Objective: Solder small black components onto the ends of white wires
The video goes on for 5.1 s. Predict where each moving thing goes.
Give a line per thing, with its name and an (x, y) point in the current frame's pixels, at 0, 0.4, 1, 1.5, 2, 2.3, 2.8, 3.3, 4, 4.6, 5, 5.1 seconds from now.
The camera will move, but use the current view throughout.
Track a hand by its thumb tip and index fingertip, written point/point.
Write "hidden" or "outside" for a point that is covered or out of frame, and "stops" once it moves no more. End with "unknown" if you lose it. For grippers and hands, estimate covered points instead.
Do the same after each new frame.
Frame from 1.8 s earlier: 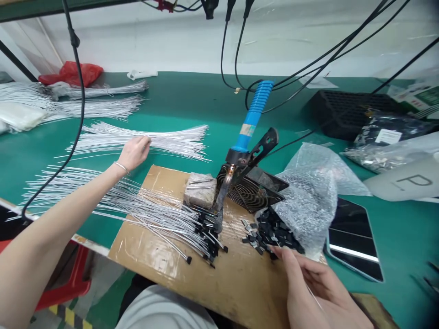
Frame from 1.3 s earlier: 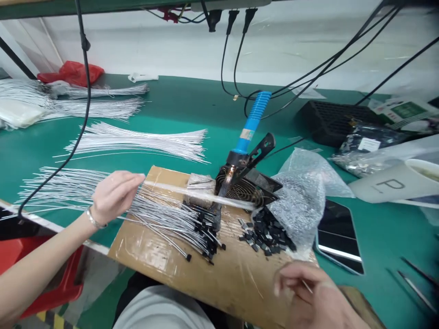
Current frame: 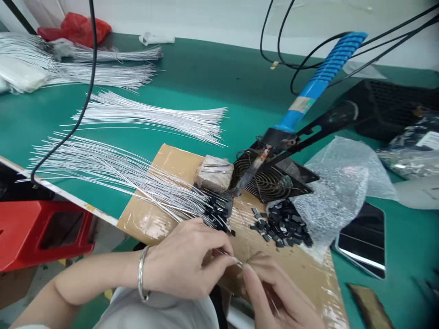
pair of white wires: (223, 253) (215, 246) (213, 242) (208, 241) (206, 241) (156, 199) (156, 193) (156, 192) (155, 192) (157, 194) stops
thin silver solder wire: (271, 300) (278, 309) (270, 306) (250, 269) (262, 295) (250, 262) (262, 260) (261, 253) (260, 250) (264, 255) stops
left hand: (231, 258)/(228, 266) (231, 251)/(222, 265) (229, 251)/(218, 265) (220, 244)/(216, 260) (218, 248)/(214, 262) (223, 240)/(218, 251) (223, 222)/(218, 232) (223, 220)/(215, 230) (221, 224)/(214, 234) (218, 222)/(216, 233) (223, 221)/(216, 229) (223, 220)/(216, 227)
right hand: (243, 263)/(244, 286) (237, 260)/(241, 263) (235, 266)/(240, 271) (248, 260)/(229, 267) (231, 257)/(230, 273) (259, 253)/(229, 251) (235, 230)/(224, 226) (229, 226)/(224, 227) (231, 227)/(226, 237) (235, 225)/(227, 230) (238, 225)/(227, 225) (237, 226)/(227, 224)

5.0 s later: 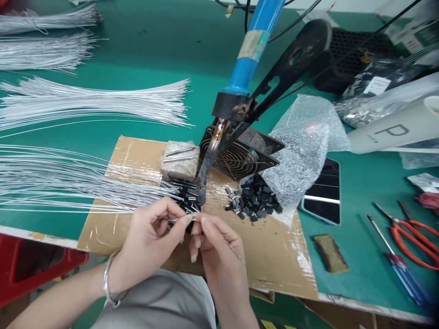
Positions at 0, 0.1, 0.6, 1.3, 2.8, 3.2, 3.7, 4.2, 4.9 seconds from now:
thin silver solder wire: (232, 249) (232, 249) (230, 249) (232, 244) (262, 249) (247, 247) (242, 246) (240, 247) (248, 258)
small black component: hidden hidden hidden hidden hidden (203, 212) (196, 211) (196, 210) (195, 205)
left hand: (191, 216)/(185, 227) (190, 216)/(185, 225) (188, 217)/(184, 227) (186, 219)/(186, 231) (184, 214)/(186, 223) (185, 212)/(188, 220) (188, 212)/(191, 219) (189, 212)/(193, 221) (188, 204)/(189, 211)
right hand: (203, 220)/(194, 221) (203, 221)/(194, 220) (196, 224)/(193, 225) (200, 227)/(196, 231) (226, 213)/(229, 211) (207, 213)/(206, 211) (202, 210)/(200, 208) (201, 210)/(199, 208) (231, 213)/(223, 229)

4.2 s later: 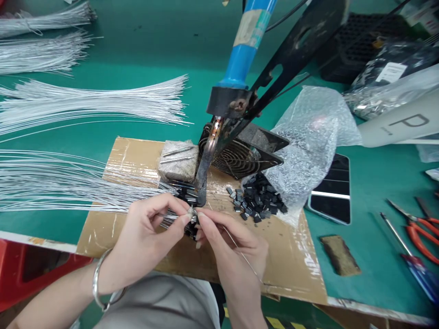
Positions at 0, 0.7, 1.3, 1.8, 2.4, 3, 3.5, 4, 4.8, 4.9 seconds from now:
thin silver solder wire: (241, 253) (250, 265) (240, 245) (240, 239) (241, 241) (240, 240) (239, 240) (240, 243) stops
small black component: (194, 214) (193, 207) (195, 194) stops
left hand: (187, 216)/(191, 226) (186, 207)/(187, 214) (187, 196)/(186, 202) (188, 191)/(189, 195) (188, 191)/(188, 196) stops
right hand: (200, 213)/(197, 211) (232, 216)/(224, 233) (209, 211)/(213, 224) (211, 207)/(215, 219) (210, 207)/(215, 219) (209, 208)/(213, 219) (208, 205)/(212, 216) (207, 205)/(211, 218) stops

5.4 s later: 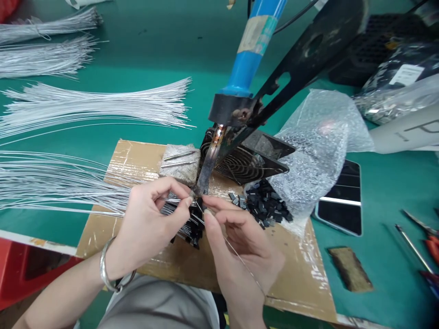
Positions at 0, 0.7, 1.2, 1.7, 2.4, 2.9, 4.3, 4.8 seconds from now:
small black component: (198, 200) (198, 200) (197, 200) (198, 200) (198, 199) (198, 200) (184, 206) (168, 200)
left hand: (187, 200)/(190, 205) (187, 199)/(189, 205) (187, 199)/(190, 205) (188, 199)/(191, 205) (186, 200)/(189, 206) (188, 200)/(189, 206) (177, 205)/(177, 211) (160, 199)/(161, 203)

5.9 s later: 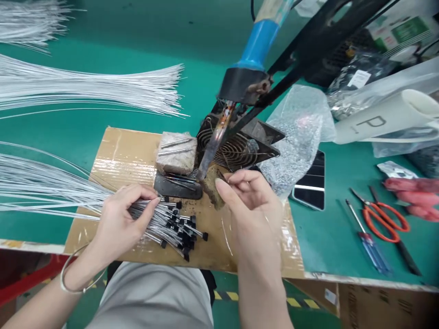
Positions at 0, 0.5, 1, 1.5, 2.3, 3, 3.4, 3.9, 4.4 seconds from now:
pair of white wires: (75, 216) (74, 216) (67, 216) (90, 195) (99, 185) (101, 183) (101, 182) (98, 182) (96, 183)
thin silver solder wire: (269, 224) (264, 228) hidden hidden (245, 237) stops
small black component: (166, 198) (166, 198) (165, 194) (191, 196) (194, 190) (198, 187) stops
brown cleaning sponge: (215, 186) (211, 192) (262, 201) (317, 213) stops
left hand: (156, 199)/(156, 203) (156, 199)/(156, 203) (153, 194)/(154, 199) (178, 195)/(179, 203) (182, 189)/(185, 196) (184, 188)/(190, 194) stops
right hand: (216, 180)/(230, 181) (212, 184)/(226, 186) (267, 195)/(287, 197) (350, 230)/(352, 214) (211, 201)/(216, 215) (211, 200)/(216, 213) (211, 201)/(217, 216) (215, 198)/(219, 216) (215, 197)/(218, 215)

